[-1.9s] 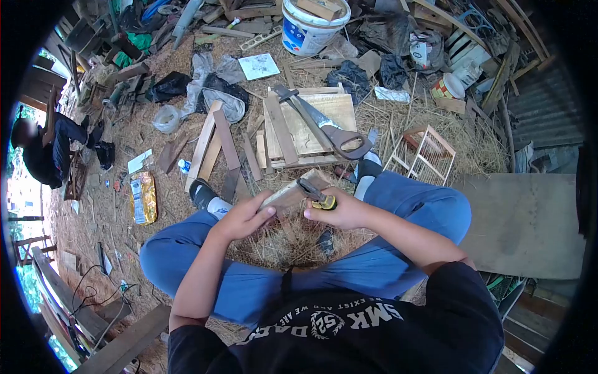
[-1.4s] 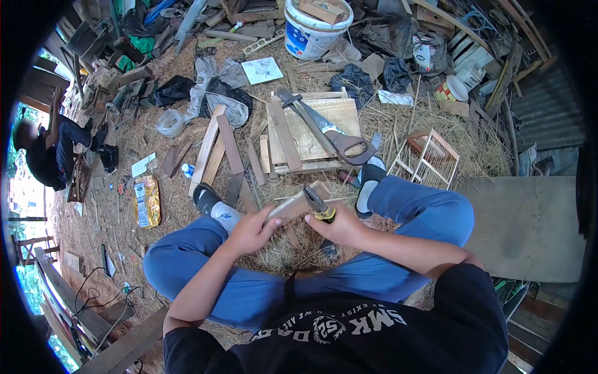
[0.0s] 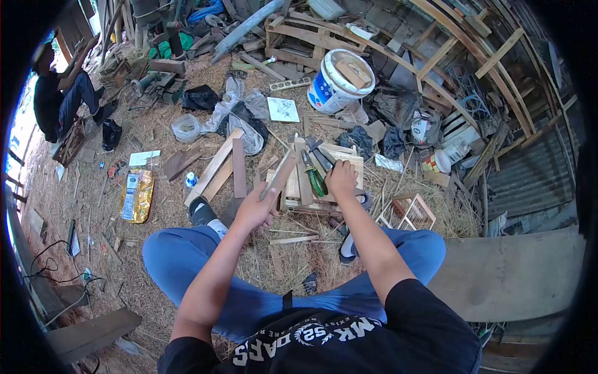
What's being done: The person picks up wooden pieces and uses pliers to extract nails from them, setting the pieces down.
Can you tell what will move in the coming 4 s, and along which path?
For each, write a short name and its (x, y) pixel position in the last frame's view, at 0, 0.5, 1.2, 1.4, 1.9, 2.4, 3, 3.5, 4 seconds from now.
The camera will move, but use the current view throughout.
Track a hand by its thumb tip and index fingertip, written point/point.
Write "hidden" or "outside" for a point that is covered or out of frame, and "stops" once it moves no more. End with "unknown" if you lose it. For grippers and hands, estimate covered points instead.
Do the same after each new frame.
short brown wooden slat: (279, 178) (289, 186) (280, 185) (285, 180) (302, 169) (323, 171) (307, 174) (305, 176) (302, 176)
hammer with wooden handle: (323, 159) (326, 163) (308, 192) (308, 197) (318, 194) (317, 202) (315, 193) stops
left hand: (275, 189)/(267, 182) (283, 198)/(286, 197) (277, 184)/(266, 174) (287, 177)/(283, 169) (313, 167)/(310, 162) (334, 177)/(329, 163) (306, 161)/(307, 162) (302, 161)/(303, 162) (295, 158)/(297, 159)
right hand: (334, 170)/(340, 161) (333, 178)/(337, 171) (311, 210)/(313, 208) (309, 211)/(311, 209) (320, 209)/(322, 206) (317, 210)/(318, 206) (320, 206)/(323, 200) (321, 205)/(323, 199) (319, 206)/(320, 205)

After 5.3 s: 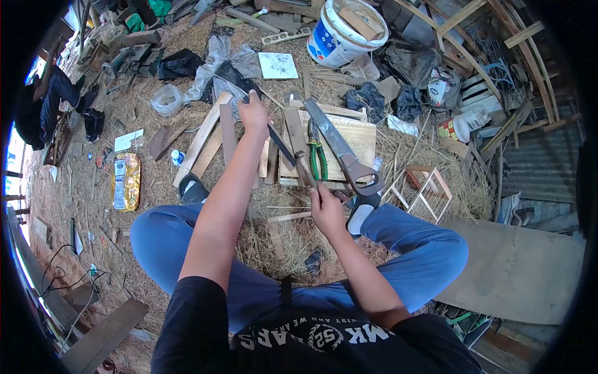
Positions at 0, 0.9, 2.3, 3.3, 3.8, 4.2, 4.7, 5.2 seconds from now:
short brown wooden slat: (277, 140) (284, 190) (292, 170) (298, 175) (295, 137) (297, 123) (292, 127) (286, 135)
hammer with wooden handle: (306, 173) (337, 185) (326, 177) (329, 166) (319, 165) (314, 157) (309, 160) (341, 160)
left hand: (253, 90)/(246, 97) (267, 182)/(288, 186) (288, 185)/(284, 186) (290, 200)/(284, 176) (303, 120)/(297, 131) (306, 113)/(292, 119) (296, 113)/(285, 120) (268, 110)/(268, 113)
right hand: (315, 191)/(318, 185) (333, 192)/(322, 194) (320, 187)/(319, 190) (325, 180)/(323, 181) (317, 179)/(317, 181) (313, 176)/(316, 174) (309, 180)/(313, 175) (330, 171)/(323, 174)

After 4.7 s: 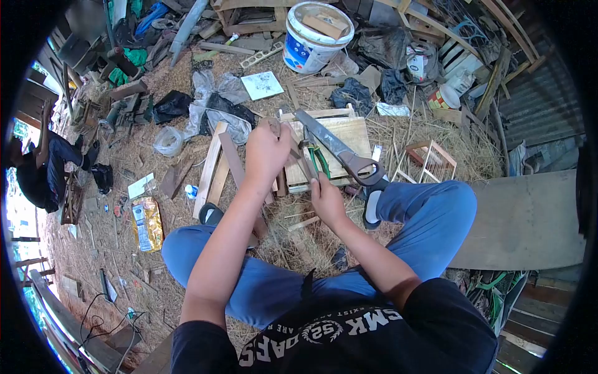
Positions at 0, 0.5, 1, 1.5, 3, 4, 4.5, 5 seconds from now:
short brown wooden slat: (285, 139) (281, 144) (308, 191) (273, 157) (286, 179) (275, 177) (291, 168) (304, 190)
green and yellow pliers: (316, 154) (316, 154) (316, 154) (316, 154) (321, 202) (303, 233) (322, 195) (337, 216)
hammer with wooden handle: (308, 164) (335, 155) (366, 149) (344, 132) hidden (348, 140) stops
left hand: (285, 126)/(278, 134) (260, 130)/(261, 132) (290, 196)/(292, 191) (278, 179)/(276, 175) (266, 195)/(280, 193) (255, 217)/(255, 202) (280, 200)/(268, 188) (298, 214)/(284, 205)
right hand: (314, 182)/(316, 176) (330, 169)/(324, 173) (356, 161)/(360, 170) (351, 138)/(355, 142) (350, 190)/(323, 181) (292, 241)/(301, 234) (305, 201)/(314, 202) (323, 225)/(333, 228)

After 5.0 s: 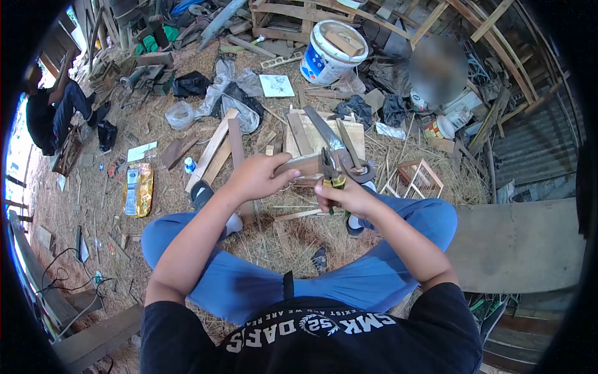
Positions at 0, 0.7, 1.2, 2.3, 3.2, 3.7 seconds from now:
short brown wooden slat: (303, 165) (303, 180) (304, 200) (222, 167) (265, 138) (265, 138)
green and yellow pliers: (332, 178) (331, 193) (332, 211) (319, 192) (315, 201) (320, 204)
left hand: (297, 172)/(285, 167) (293, 185)/(282, 174) (299, 207)/(297, 189) (228, 174)/(224, 175) (266, 174)/(262, 168) (277, 176)/(267, 163)
right hand: (316, 190)/(324, 198) (314, 206)/(317, 201) (318, 215)/(322, 213) (308, 199)/(311, 204) (307, 200)/(313, 201) (311, 204)/(317, 205)

